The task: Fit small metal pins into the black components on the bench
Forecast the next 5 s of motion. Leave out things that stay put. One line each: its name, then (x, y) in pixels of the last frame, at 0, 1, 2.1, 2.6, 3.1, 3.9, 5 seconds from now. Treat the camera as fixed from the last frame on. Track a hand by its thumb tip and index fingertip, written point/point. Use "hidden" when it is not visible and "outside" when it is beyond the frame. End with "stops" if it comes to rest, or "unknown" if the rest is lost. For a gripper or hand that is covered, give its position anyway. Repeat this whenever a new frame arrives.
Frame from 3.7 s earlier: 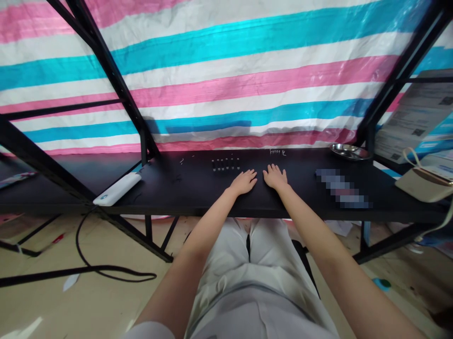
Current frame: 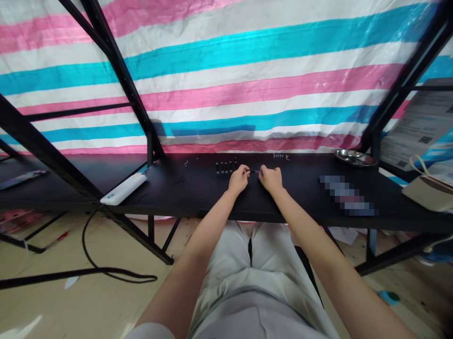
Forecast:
slim black component with metal tip: (254, 171) (253, 173) (277, 163) stops
slim black component with metal tip: (235, 166) (235, 166) (235, 166) (235, 166) (235, 166) (235, 165) (245, 170)
left hand: (248, 173)/(250, 170) (249, 175)/(251, 172) (247, 177)/(250, 173) (247, 178)/(251, 173) (247, 177)/(251, 174) (238, 171)/(231, 159) (246, 172)/(245, 171)
right hand: (261, 173)/(261, 172) (255, 174)/(252, 173) (278, 165)/(279, 165) (277, 166)/(279, 166) unknown

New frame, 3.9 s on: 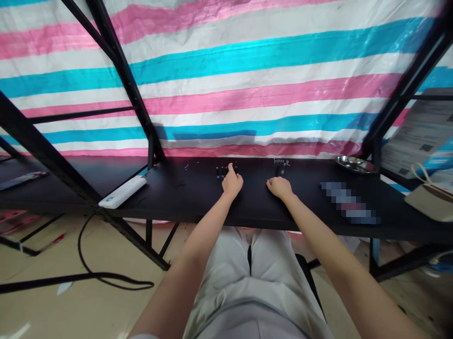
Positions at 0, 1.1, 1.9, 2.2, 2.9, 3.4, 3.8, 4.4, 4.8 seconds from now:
slim black component with metal tip: (236, 169) (245, 175) (254, 179) (253, 178) (255, 180) (275, 174) (279, 172) stops
left hand: (238, 176)/(231, 164) (246, 177)/(245, 176) (249, 177)/(249, 177) (247, 176)/(247, 177) (253, 183)/(254, 180) stops
right hand: (268, 181)/(270, 186) (268, 181)/(270, 186) (259, 180)/(259, 179) (260, 181)/(259, 179) (258, 184)/(256, 182) (274, 177)/(275, 178) (280, 176)/(280, 177) (277, 175)/(278, 176) (283, 177)/(283, 176)

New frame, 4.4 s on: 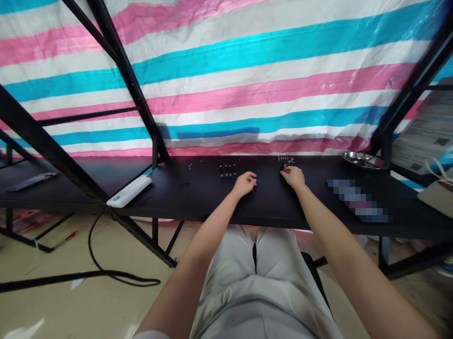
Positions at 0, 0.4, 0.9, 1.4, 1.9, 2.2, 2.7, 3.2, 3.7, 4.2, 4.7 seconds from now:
slim black component with metal tip: (235, 169) (235, 169) (235, 169) (235, 169) (236, 168) (236, 170) (256, 174) stops
left hand: (255, 181)/(256, 178) (255, 181)/(256, 178) (255, 181)/(256, 178) (238, 172)/(233, 162) (239, 172)/(232, 161) (238, 172)/(237, 167) (252, 175)/(251, 173) (257, 174)/(255, 176) (253, 172)/(254, 179) (250, 169)/(251, 183) (250, 169)/(251, 182)
right hand: (282, 172)/(283, 173) (288, 174)/(287, 173) (287, 174)/(289, 174) (286, 176)/(287, 179) (276, 175)/(279, 182) (275, 176)/(278, 183) (264, 177)/(263, 178) (265, 175)/(266, 180) (264, 175)/(265, 181) (262, 177)/(262, 178) (261, 180)/(258, 177)

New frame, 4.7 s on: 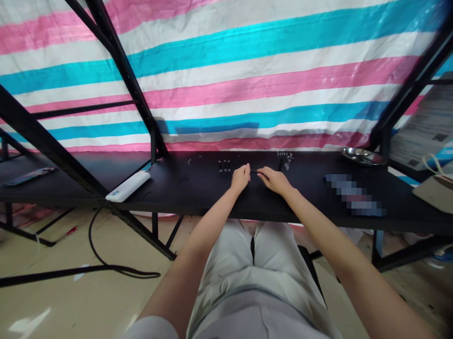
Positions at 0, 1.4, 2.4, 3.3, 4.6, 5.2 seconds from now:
slim black component with metal tip: (255, 171) (282, 165) (281, 164) (281, 164) hidden hidden
slim black component with metal tip: (229, 166) (229, 166) (229, 166) (229, 166) (255, 173) (258, 175)
left hand: (248, 164)/(249, 177) (254, 176)/(256, 171) (254, 177)/(256, 172) (246, 171)/(249, 167) (249, 172)/(247, 168) (256, 173)/(256, 171)
right hand: (259, 175)/(257, 172) (281, 170)/(282, 171) (287, 172)/(289, 172) (283, 173)/(285, 176) (262, 174)/(263, 175) (262, 174)/(262, 175)

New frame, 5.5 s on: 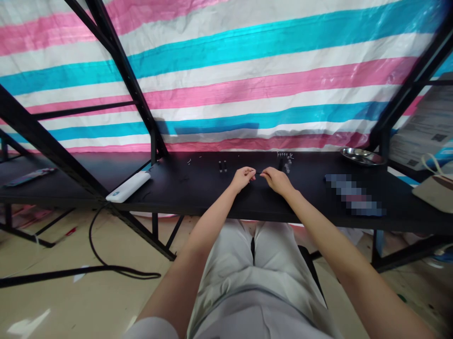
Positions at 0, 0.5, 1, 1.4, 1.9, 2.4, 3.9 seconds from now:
slim black component with metal tip: (258, 174) (256, 173) (256, 172) (256, 171) (254, 172) (260, 175) (282, 165)
left hand: (255, 172)/(256, 172) (252, 168)/(252, 177) (250, 167)/(252, 176) (247, 166)/(249, 175) (251, 171)/(252, 170) (257, 178)/(261, 172) (255, 178)/(258, 174)
right hand: (261, 174)/(261, 175) (261, 174)/(260, 174) (261, 174)/(259, 173) (264, 174)/(262, 171) (266, 174)/(265, 173) (263, 178)/(263, 177) (286, 174)/(289, 175)

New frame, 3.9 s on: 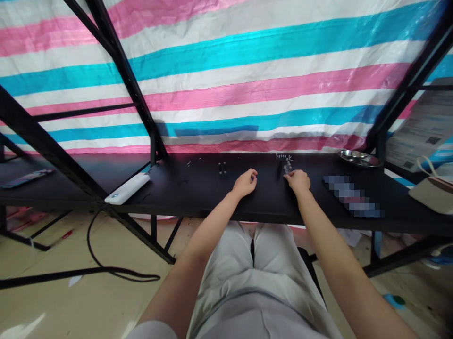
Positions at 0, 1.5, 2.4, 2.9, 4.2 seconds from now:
slim black component with metal tip: (224, 168) hidden (254, 175) stops
left hand: (255, 180)/(257, 175) (229, 174)/(233, 168) (252, 174)/(247, 171) (255, 174)/(253, 172) (250, 169)/(248, 177)
right hand: (285, 176)/(287, 177) (289, 165)/(295, 167) (261, 177)/(259, 176) stops

